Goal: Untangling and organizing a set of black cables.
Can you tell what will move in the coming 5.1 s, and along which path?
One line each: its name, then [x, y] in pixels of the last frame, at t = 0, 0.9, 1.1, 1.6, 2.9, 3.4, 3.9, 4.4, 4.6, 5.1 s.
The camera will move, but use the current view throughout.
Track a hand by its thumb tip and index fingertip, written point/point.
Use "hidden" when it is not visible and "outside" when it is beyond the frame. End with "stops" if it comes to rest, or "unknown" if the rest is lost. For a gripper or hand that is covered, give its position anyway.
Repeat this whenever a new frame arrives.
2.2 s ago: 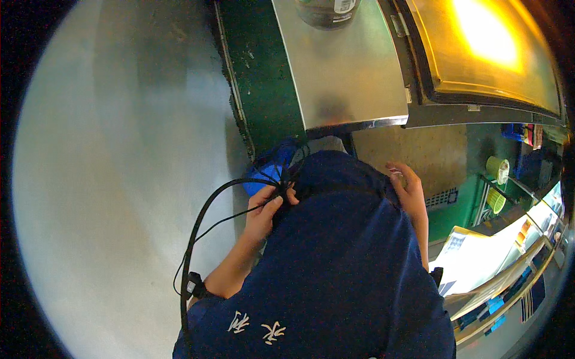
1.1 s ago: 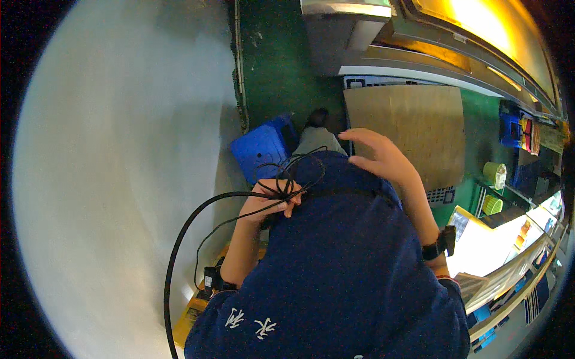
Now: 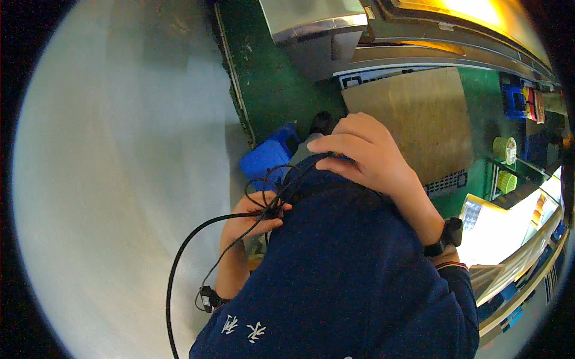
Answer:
bundle of black cables: [273, 201] [274, 185] [267, 193] [270, 193] [273, 184] [283, 182] [282, 183] [284, 179] [282, 183] [281, 190]
left hand: [283, 222]/[282, 210] [281, 204]/[283, 193] [275, 213]/[280, 198] [271, 211]/[277, 198] [270, 207]/[281, 174] [291, 200]/[301, 166] [287, 202]/[296, 174] [289, 195]/[298, 171] [281, 191]/[299, 168] [255, 204]/[284, 194]
right hand: [323, 166]/[318, 146] [319, 155]/[316, 145] [332, 122]/[336, 113] [325, 116]/[300, 125] [327, 134]/[328, 122] [310, 158]/[296, 153] [309, 159]/[306, 154] [311, 161]/[301, 159] [308, 166]/[298, 166] [309, 173]/[300, 176]

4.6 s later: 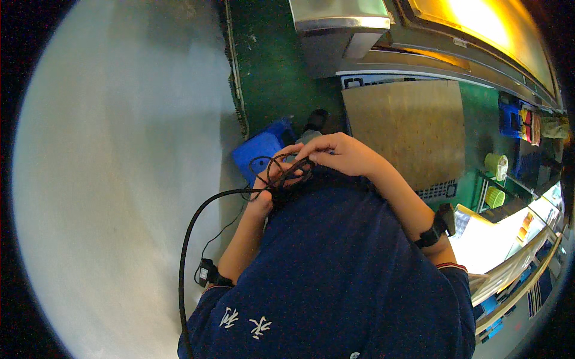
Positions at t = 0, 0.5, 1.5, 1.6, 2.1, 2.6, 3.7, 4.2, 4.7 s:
bundle of black cables: [283, 174] [281, 181] [273, 179] [268, 179] [266, 152] [241, 116] [323, 125] [338, 160] [314, 150]
left hand: [283, 181]/[301, 160] [253, 193]/[283, 185] [268, 191]/[282, 181] [259, 195]/[279, 183] [256, 174]/[276, 165] [242, 121]/[250, 131] [309, 137]/[316, 141] [328, 181]/[332, 171] [301, 166]/[302, 159]
right hand: [312, 159]/[301, 158] [312, 166]/[303, 168] [339, 149]/[326, 131] [338, 148]/[326, 131] [332, 141]/[317, 120] [400, 125]/[396, 116] [355, 141]/[348, 129] [354, 180]/[348, 149] [344, 163]/[332, 141]

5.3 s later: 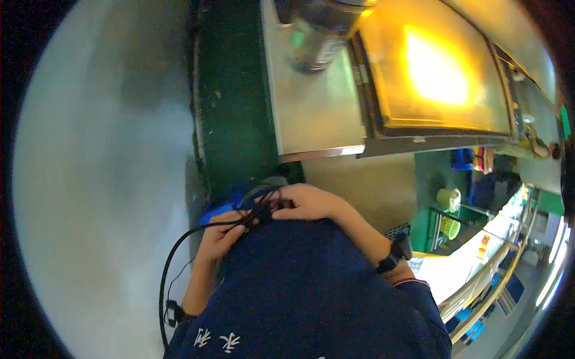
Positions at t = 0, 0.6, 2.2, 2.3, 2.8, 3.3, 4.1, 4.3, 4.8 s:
bundle of black cables: [258, 208] [268, 203] [244, 218] [243, 219] [242, 215] stops
left hand: [245, 229]/[251, 224] [256, 228]/[260, 210] [240, 233]/[234, 230] [241, 234]/[234, 230] [244, 241]/[237, 235] [240, 229]/[229, 224] [238, 229]/[231, 224] [242, 228]/[236, 220] [240, 212]/[240, 215]
right hand: [278, 218]/[268, 204] [284, 211]/[268, 195] [249, 231]/[243, 226] [248, 231]/[243, 226] [244, 222]/[242, 220] [246, 221]/[243, 219] stops

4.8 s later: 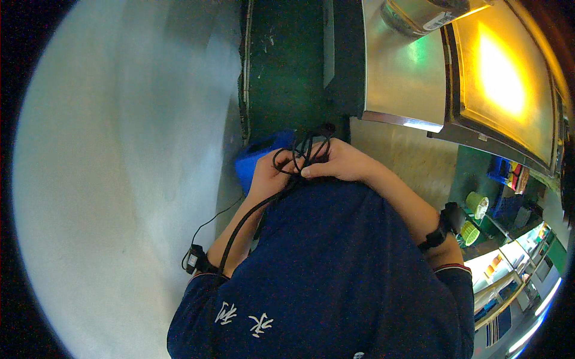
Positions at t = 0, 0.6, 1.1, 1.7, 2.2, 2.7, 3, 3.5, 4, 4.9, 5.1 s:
left hand: [295, 163]/[294, 165] [297, 181]/[291, 168] [292, 181]/[292, 170] [295, 186]/[289, 181] [288, 187]/[286, 181] [291, 186]/[284, 179] [290, 192]/[285, 182] [302, 186]/[291, 180] [261, 167]/[271, 158] [287, 176]/[287, 180] [287, 168]/[289, 165]

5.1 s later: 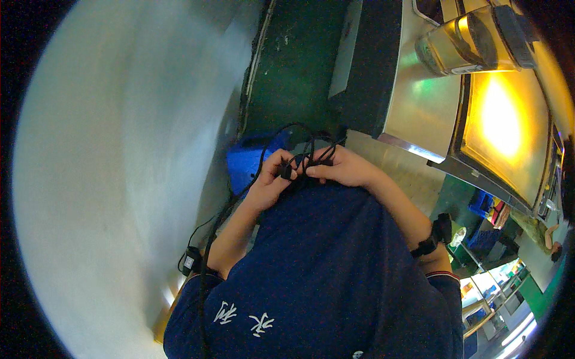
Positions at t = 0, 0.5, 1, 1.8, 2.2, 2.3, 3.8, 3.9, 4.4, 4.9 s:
bundle of black cables: [304, 160] [309, 150] [311, 148] [307, 159] [303, 166] [305, 166] [298, 166] [297, 166] [293, 165] [299, 166]
left hand: [293, 172]/[294, 169] [294, 159]/[294, 153] [297, 165]/[302, 156] [292, 176]/[297, 168] [255, 160]/[256, 154] [249, 164]/[252, 158] [260, 194]/[255, 185] [257, 188]/[251, 184] [261, 210]/[268, 202] [264, 184]/[261, 176]
right hand: [308, 172]/[305, 173] [311, 163]/[308, 165] [312, 162]/[308, 162] [311, 168]/[311, 166] [313, 167]/[313, 167] [313, 164]/[313, 165] [308, 161]/[308, 162] [307, 161]/[306, 162] [302, 161]/[301, 163] [305, 163]/[306, 165]

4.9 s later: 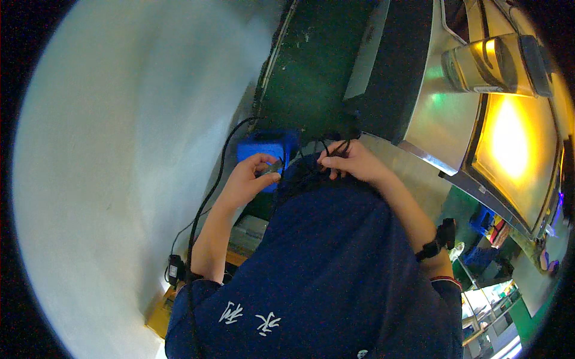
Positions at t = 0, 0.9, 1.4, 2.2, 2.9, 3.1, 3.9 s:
bundle of black cables: [315, 163] [331, 148] [337, 159] [346, 193] [337, 203] [327, 204] [334, 197]
left hand: [278, 179]/[276, 170] [320, 150]/[307, 148] [320, 153]/[321, 162] [345, 212]/[343, 202] [330, 214]/[331, 205] [324, 210]/[323, 206] [329, 211]/[329, 200]
right hand: [323, 161]/[323, 164] [335, 154]/[332, 154] [342, 169]/[338, 167] [347, 202]/[346, 195] [338, 215]/[341, 214] [341, 224]/[342, 215] [357, 201]/[357, 192]

